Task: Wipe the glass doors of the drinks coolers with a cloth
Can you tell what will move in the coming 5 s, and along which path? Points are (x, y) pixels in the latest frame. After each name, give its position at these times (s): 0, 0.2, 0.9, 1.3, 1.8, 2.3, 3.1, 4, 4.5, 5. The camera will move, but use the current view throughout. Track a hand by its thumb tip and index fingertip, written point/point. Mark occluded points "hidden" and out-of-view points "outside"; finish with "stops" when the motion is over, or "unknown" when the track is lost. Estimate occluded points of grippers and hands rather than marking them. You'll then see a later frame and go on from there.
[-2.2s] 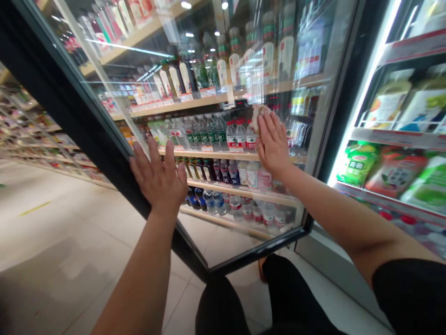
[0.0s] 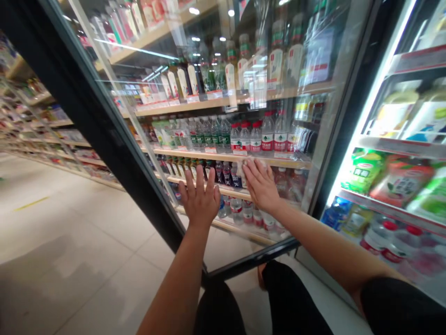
crumpled beige cloth: (247, 168) (246, 137) (219, 158) (252, 161) (281, 154) (314, 143) (245, 141) (194, 145) (190, 150) (201, 135)
left hand: (216, 187)/(212, 170) (217, 186)/(212, 170) (217, 186)/(213, 171) (216, 186)/(212, 170) (216, 187)/(211, 171) (216, 186)/(210, 170) (215, 183)/(210, 166) (218, 166)/(211, 144) (212, 169)/(211, 151) (221, 157)/(221, 139)
right hand: (249, 180)/(241, 163) (246, 164)/(242, 141) (231, 169)/(216, 154) (256, 169)/(247, 153) (278, 165)/(277, 147) (306, 154)/(315, 138) (244, 157)/(243, 135) (266, 158)/(269, 137) stops

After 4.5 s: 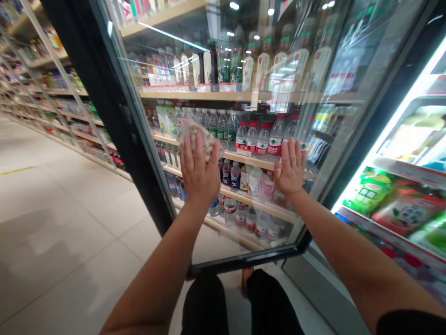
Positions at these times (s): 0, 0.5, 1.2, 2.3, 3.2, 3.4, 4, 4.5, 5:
crumpled beige cloth: (196, 140) (211, 126) (245, 139) (210, 145) (208, 186) (192, 175) (224, 193) (232, 189) (222, 187)
left hand: (216, 166)/(218, 145) (229, 154)/(232, 135) (249, 159)/(253, 141) (220, 178)/(232, 163) (212, 204)/(221, 189) (207, 198)/(207, 180) (224, 207)/(234, 192) (229, 204)/(240, 188) (220, 202)/(228, 185)

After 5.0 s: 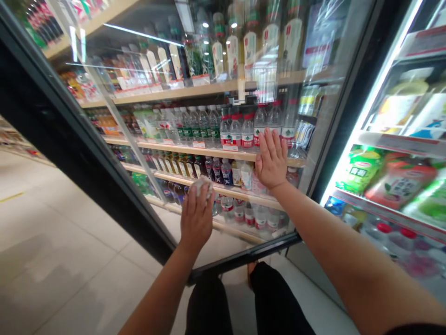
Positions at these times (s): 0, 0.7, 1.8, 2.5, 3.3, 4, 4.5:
crumpled beige cloth: (203, 189) (153, 200) (190, 168) (216, 162) (224, 153) (261, 118) (292, 130)
left hand: (203, 205)/(207, 186) (181, 215)/(169, 200) (204, 183)/(200, 162) (203, 189)/(191, 168) (197, 182)/(186, 162) (197, 182)/(184, 162) (195, 182)/(181, 162)
right hand: (257, 156)/(257, 134) (258, 156)/(258, 134) (258, 157)/(257, 135) (225, 173)/(208, 157) (219, 168)/(224, 142) (252, 149)/(263, 122) (280, 153)/(293, 128)

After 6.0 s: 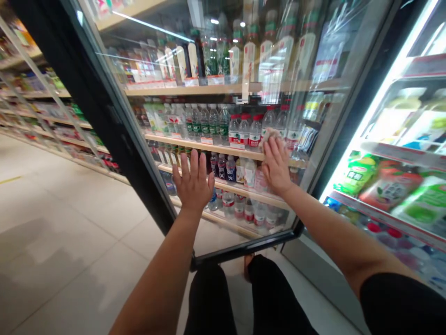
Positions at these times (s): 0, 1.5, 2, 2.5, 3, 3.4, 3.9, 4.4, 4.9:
crumpled beige cloth: (270, 140) (254, 134) (298, 133) (332, 125) (326, 115) (269, 112) (218, 119) (248, 125) (329, 101)
right hand: (271, 156)/(272, 134) (252, 159)/(248, 137) (285, 156)/(293, 135) (315, 141)/(327, 125) (309, 132)/(322, 115) (260, 141)/(263, 116) (220, 150)/(208, 127) (243, 149)/(236, 125) (321, 110)/(333, 89)

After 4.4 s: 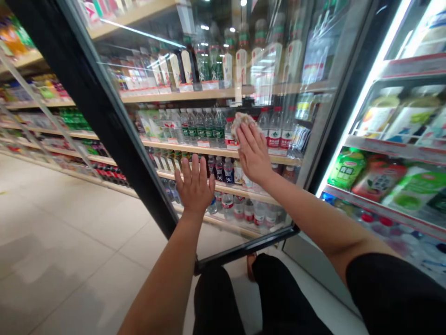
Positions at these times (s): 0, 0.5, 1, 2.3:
crumpled beige cloth: (245, 127) (318, 102) (226, 104) (192, 99)
right hand: (242, 149)/(233, 128) (311, 110)/(321, 90) (232, 122)/(220, 98) (211, 116)/(186, 99)

